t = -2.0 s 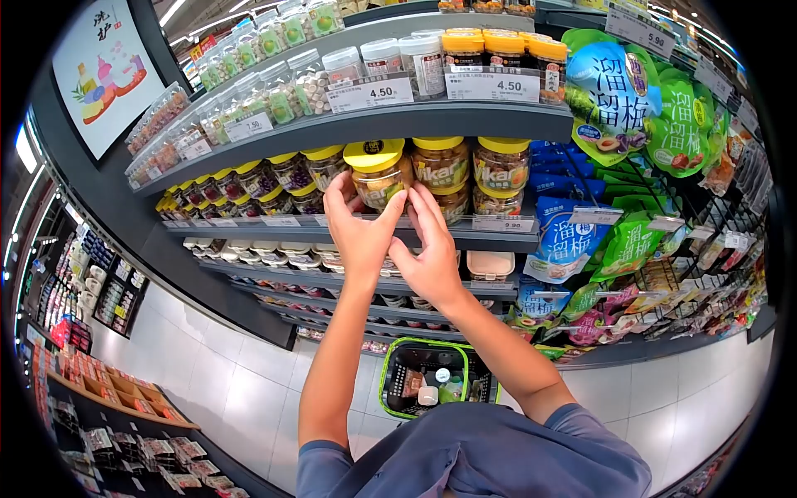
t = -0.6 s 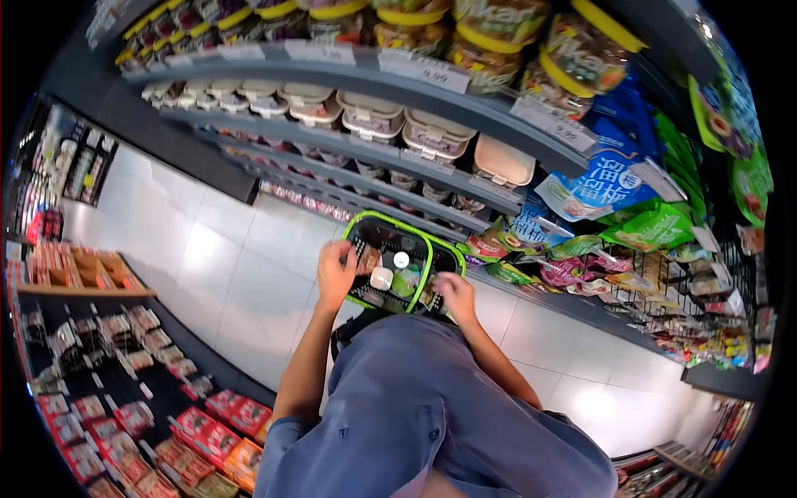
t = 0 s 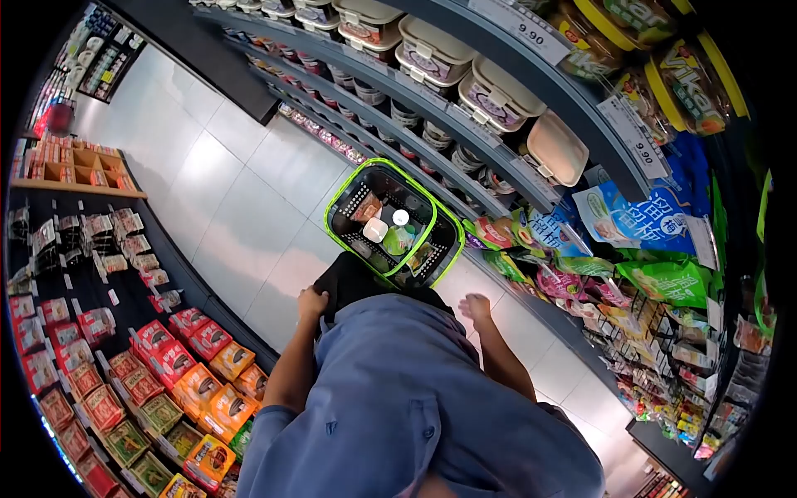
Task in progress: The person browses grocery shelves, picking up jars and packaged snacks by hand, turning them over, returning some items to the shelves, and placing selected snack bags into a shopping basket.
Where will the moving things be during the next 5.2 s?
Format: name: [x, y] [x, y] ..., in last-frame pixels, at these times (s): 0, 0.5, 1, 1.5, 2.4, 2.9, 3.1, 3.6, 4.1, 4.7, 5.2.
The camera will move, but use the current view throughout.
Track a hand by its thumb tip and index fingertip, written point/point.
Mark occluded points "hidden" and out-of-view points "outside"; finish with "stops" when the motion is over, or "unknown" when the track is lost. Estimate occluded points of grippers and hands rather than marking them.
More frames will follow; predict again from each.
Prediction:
square tub with white lid: [375, 230] [375, 230] [375, 230] [375, 230] [357, 218] [347, 212] [329, 207] [254, 182] [270, 149] [228, 100] [189, 11]
left hand: [325, 293]/[317, 291] [324, 269]/[320, 269] [314, 256]/[311, 254] [312, 239]/[315, 236] [306, 241]/[313, 236] [312, 244]/[313, 244] [312, 236]/[311, 242] [241, 174]/[262, 180] [246, 130]/[269, 141] [207, 105]/[218, 106] [174, 27]/[184, 17]
right hand: [467, 294]/[464, 295] [447, 290]/[447, 292] [380, 239]/[384, 240] [370, 223]/[376, 222] [354, 217]/[364, 209] [347, 212]/[362, 195] [331, 204]/[348, 194] [263, 160]/[265, 170] [296, 138]/[294, 152] [238, 100]/[252, 101] [186, 20]/[211, 8]

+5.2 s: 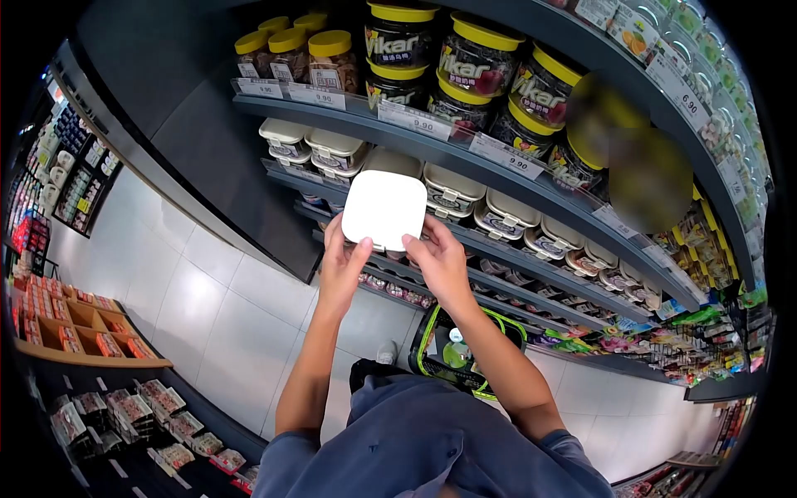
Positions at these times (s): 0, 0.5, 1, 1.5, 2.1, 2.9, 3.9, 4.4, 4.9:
square tub with white lid: [385, 212] [381, 176] [387, 166] [390, 165] hidden hidden hidden hidden hidden
clear bag of dried sweet potato strips: [433, 339] [433, 339] [433, 339] [433, 339] [433, 339] [433, 339] [433, 333] [450, 341] [565, 371]
left hand: [367, 238]/[353, 211] [364, 186]/[360, 177] [376, 166]/[368, 164] [369, 184]/[360, 175] [372, 376]/[369, 390] [461, 393]/[453, 390] [438, 347]/[430, 339] [449, 352]/[446, 353] [560, 373]/[562, 369]
right hand: [405, 237]/[419, 213] [401, 206]/[415, 192] [398, 211]/[417, 178] [398, 239]/[415, 206] [516, 409]/[513, 410] [491, 401]/[491, 401] [493, 400]/[494, 393] [490, 399]/[493, 392] [537, 389]/[539, 357]

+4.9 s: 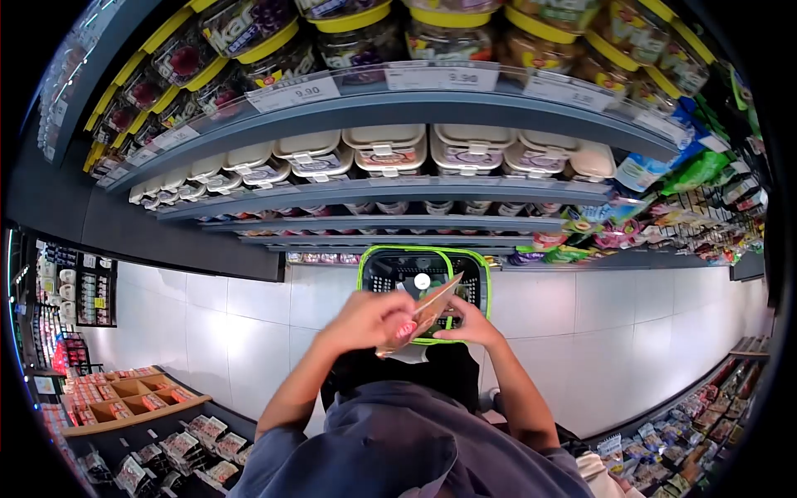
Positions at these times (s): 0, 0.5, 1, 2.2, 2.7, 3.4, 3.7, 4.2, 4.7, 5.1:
clear bag of dried sweet potato strips: [421, 315] [425, 313] [440, 302] [504, 347] [595, 298] [618, 267] [653, 263] [711, 236] [734, 216] [733, 203]
left hand: [406, 319]/[407, 314] [352, 275]/[383, 260] [427, 331]/[425, 300] [551, 325]/[576, 316] [578, 290]/[587, 272] [637, 289]/[626, 262] [665, 280]/[655, 254] [728, 250]/[719, 227] [749, 205]/[743, 199] [748, 190]/[742, 186]
right hand: [438, 338]/[437, 294] [458, 350]/[453, 310] [456, 370]/[460, 337] [610, 401]/[604, 363] [664, 353]/[657, 300] [660, 300]/[653, 272] [697, 253]/[686, 243] [736, 227]/[730, 226] [751, 210]/[747, 210] [754, 203]/[750, 202]

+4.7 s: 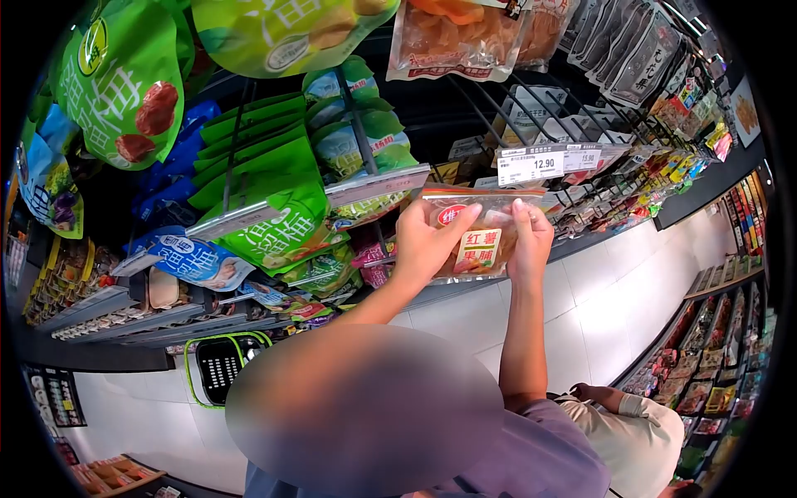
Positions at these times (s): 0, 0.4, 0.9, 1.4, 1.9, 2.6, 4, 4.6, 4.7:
clear bag of dried sweet potato strips: [478, 233] [481, 206] [481, 197] [476, 187] [479, 177] [466, 182] hidden hidden hidden
left hand: [473, 211]/[461, 201] [488, 171]/[469, 173] [492, 153]/[476, 165] [479, 149]/[467, 157] [463, 154]/[448, 167] [346, 360]/[337, 358] [277, 454]/[282, 456] [261, 421]/[263, 420] [263, 425]/[266, 423]
right hand: [520, 204]/[510, 208] [537, 181]/[526, 184] [523, 163]/[522, 159] [514, 170]/[516, 161] [500, 170]/[505, 165] [361, 352]/[359, 350] [277, 371]/[281, 369] [224, 372]/[226, 369] [225, 368]/[226, 367]

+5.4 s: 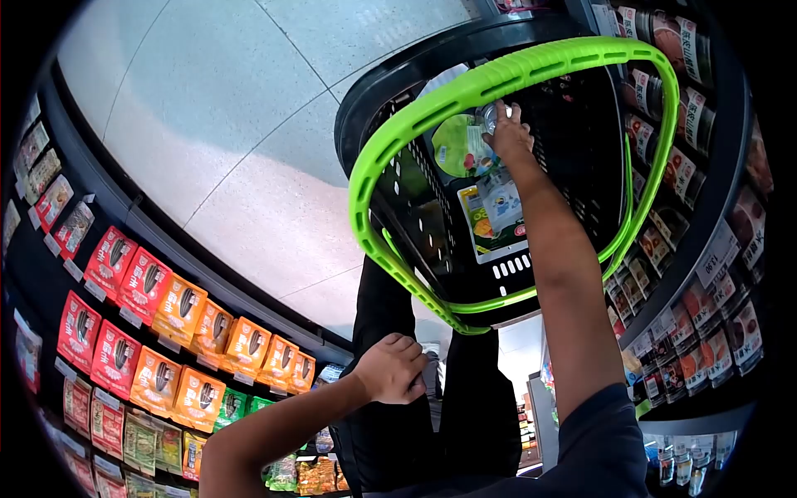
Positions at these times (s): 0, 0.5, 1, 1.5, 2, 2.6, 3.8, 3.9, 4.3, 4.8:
small clear jar with silver lid: [496, 120] [480, 140] [524, 477] outside hidden hidden hidden hidden hidden hidden
left hand: [421, 379]/[419, 363] [435, 378]/[431, 363] [431, 494]/[512, 436] unknown
right hand: [489, 137]/[500, 101] [487, 150]/[493, 129] outside/[605, 469] outside unknown

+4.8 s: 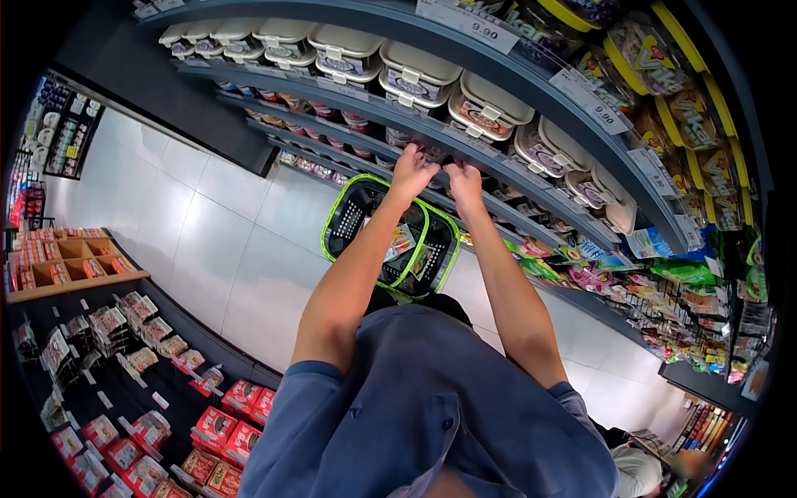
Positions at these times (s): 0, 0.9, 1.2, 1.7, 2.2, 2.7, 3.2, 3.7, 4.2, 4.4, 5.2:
black shopping basket with green handles: [391, 239] [391, 239] [391, 239] [391, 239] [391, 239] [393, 244] [434, 261] [459, 274] [471, 283] stops
left hand: [437, 167]/[428, 144] [351, 335]/[347, 342] [367, 333]/[358, 339] [386, 342]/[380, 343] [425, 361]/[421, 353] [429, 365]/[425, 360] [438, 362]/[436, 360] [440, 361]/[437, 360] [452, 353]/[449, 351] [458, 348]/[456, 347] [452, 346]/[448, 344]
right hand: [446, 166]/[447, 155] [474, 298]/[472, 299] [457, 277]/[454, 275] [491, 316]/[489, 318] [438, 300]/[438, 286] [438, 297]/[435, 286] [476, 317]/[476, 302] [495, 321]/[500, 311] [471, 303]/[471, 302] [473, 297]/[473, 299] [469, 290]/[471, 291]

